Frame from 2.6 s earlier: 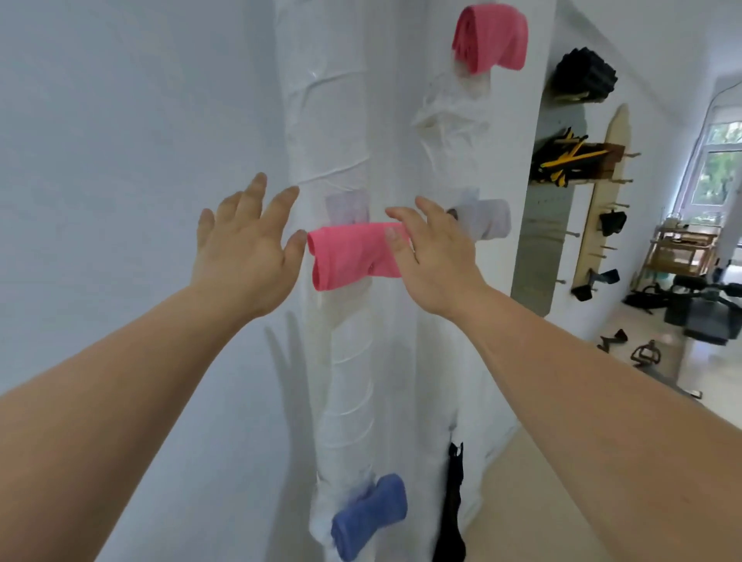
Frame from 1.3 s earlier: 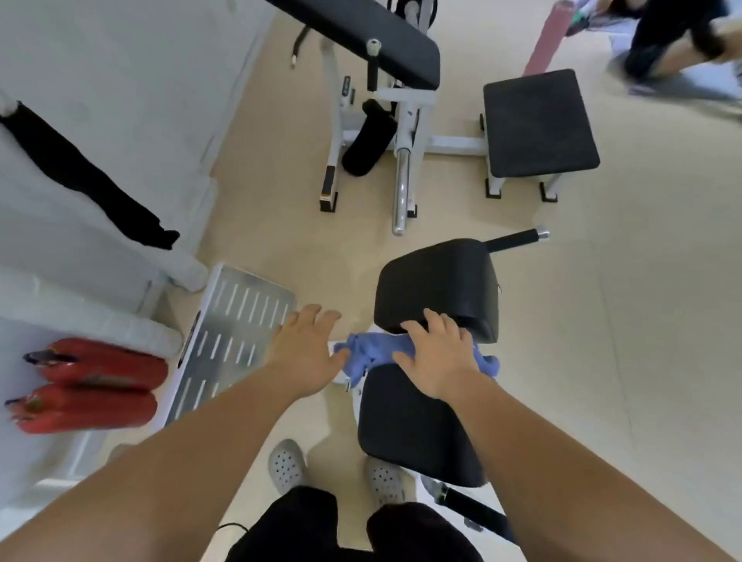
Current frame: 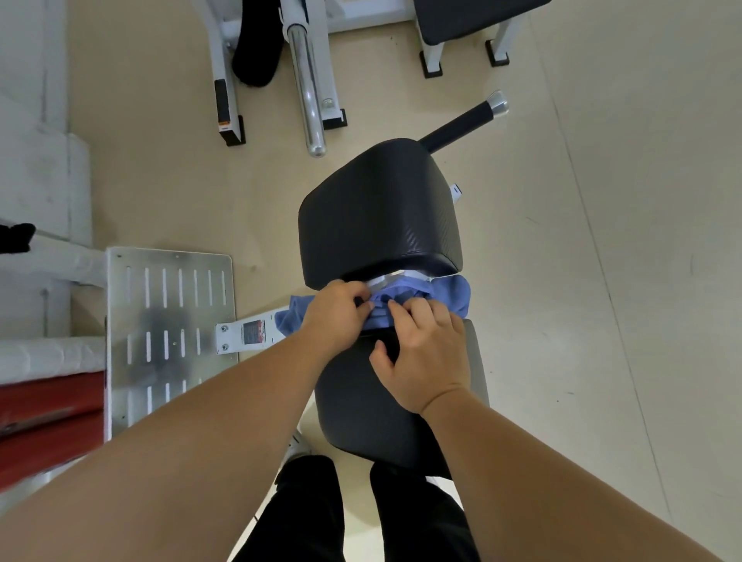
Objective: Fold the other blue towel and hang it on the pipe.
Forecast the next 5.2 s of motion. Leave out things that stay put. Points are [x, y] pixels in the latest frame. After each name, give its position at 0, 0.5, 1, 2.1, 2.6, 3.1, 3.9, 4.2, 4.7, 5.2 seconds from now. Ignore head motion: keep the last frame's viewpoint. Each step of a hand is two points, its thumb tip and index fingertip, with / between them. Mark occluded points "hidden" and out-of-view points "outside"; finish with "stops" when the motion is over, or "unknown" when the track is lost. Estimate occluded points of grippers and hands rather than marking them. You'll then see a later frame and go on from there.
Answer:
blue towel: [392, 298] [368, 316] outside outside hidden outside outside hidden hidden hidden
left hand: [370, 300]/[368, 303] [343, 326]/[344, 330] outside outside unknown
right hand: [382, 338]/[398, 304] [369, 328]/[377, 273] outside unknown

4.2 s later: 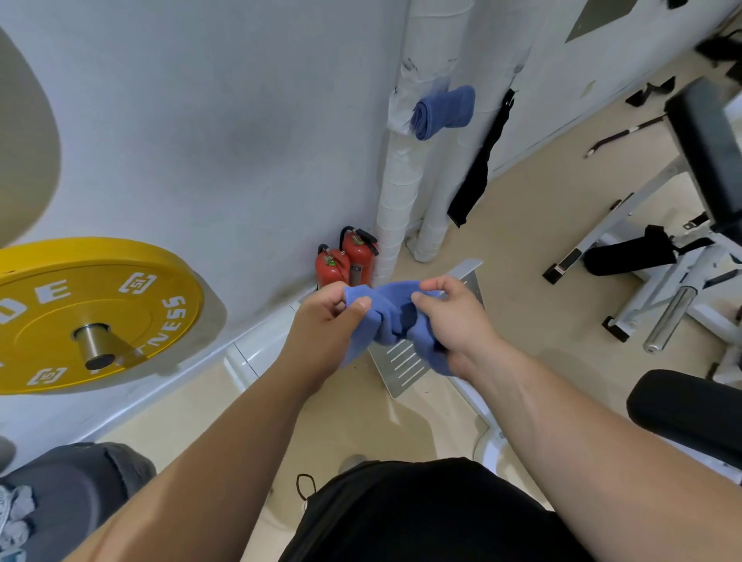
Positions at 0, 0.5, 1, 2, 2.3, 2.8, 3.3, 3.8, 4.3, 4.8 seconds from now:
blue towel: [392, 317] [367, 326] [375, 371] [361, 305] [387, 302] [405, 318] [388, 320] [381, 378] [388, 372] [389, 350]
left hand: [362, 296]/[348, 316] [364, 290]/[360, 301] [359, 307]/[375, 320] [311, 214]/[319, 234] [292, 231]/[301, 250] [308, 255]/[325, 267] [288, 278]/[299, 294] [376, 304]/[390, 321] [379, 316]/[405, 323] [381, 289]/[388, 299]
right hand: [418, 296]/[420, 291] [388, 305]/[384, 282] [376, 309]/[392, 317] [439, 337]/[453, 334] [485, 297]/[499, 307] [514, 276]/[517, 259] [477, 311]/[489, 313] [422, 319]/[394, 312] [389, 331]/[395, 322] [404, 316]/[428, 313]

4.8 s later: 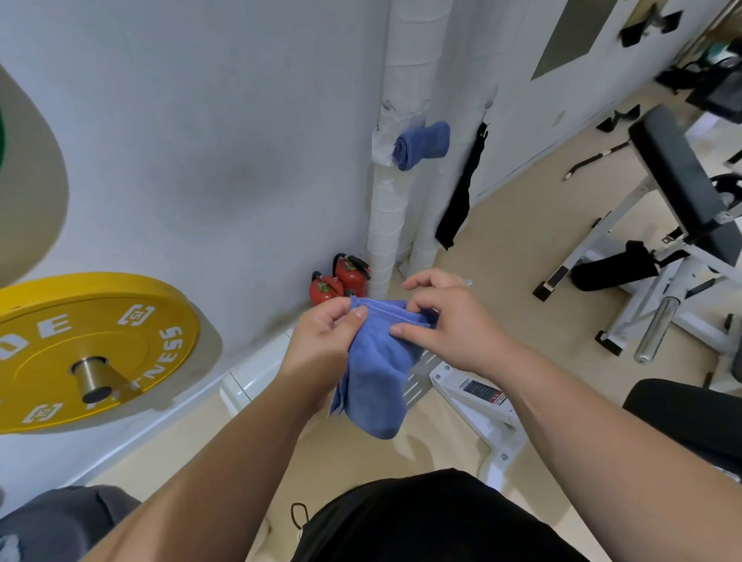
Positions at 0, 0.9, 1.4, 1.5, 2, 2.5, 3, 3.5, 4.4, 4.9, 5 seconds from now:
blue towel: [377, 363] [397, 218] [482, 161] [499, 154] [546, 128] [538, 114] [461, 135] [453, 167] [508, 171] [519, 167] [514, 165]
left hand: [366, 306]/[374, 315] [380, 140]/[391, 158] [426, 116]/[440, 129] [435, 111]/[451, 118] [529, 93]/[549, 49] [524, 63]/[552, 66] [427, 65]/[453, 44] [389, 152]/[398, 113] [525, 176]/[506, 144] [503, 147]/[499, 117] [500, 137]/[472, 119]
right hand: [390, 330]/[412, 326] [440, 198]/[437, 187] [509, 123]/[526, 125] [512, 111]/[531, 101] [543, 75]/[564, 53] [543, 133]/[550, 111] [490, 201]/[476, 174] [502, 173]/[499, 171] [505, 153]/[497, 131] [520, 137]/[516, 92] [521, 126]/[522, 86]

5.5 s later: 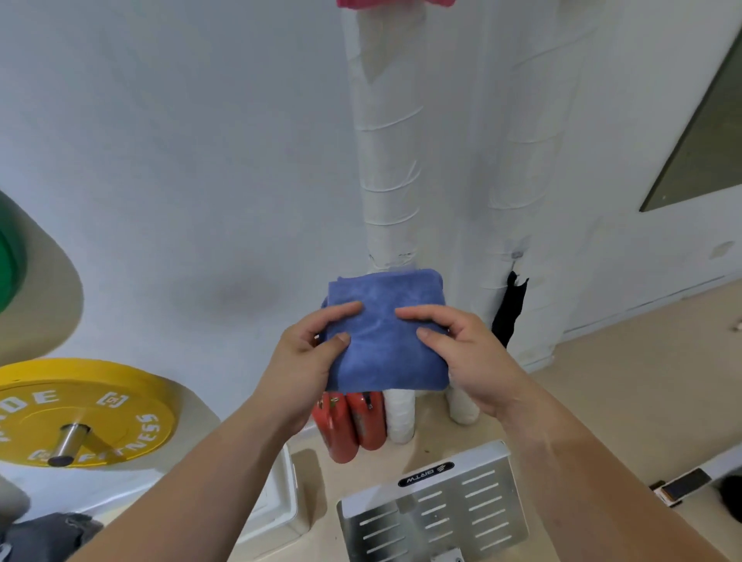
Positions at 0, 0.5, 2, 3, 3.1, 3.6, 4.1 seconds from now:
blue towel: [385, 330] [348, 186] outside outside outside outside outside
left hand: [349, 339]/[360, 301] [322, 203]/[322, 184] outside outside outside outside outside
right hand: [417, 329]/[395, 310] [364, 214]/[358, 153] outside outside outside outside unknown

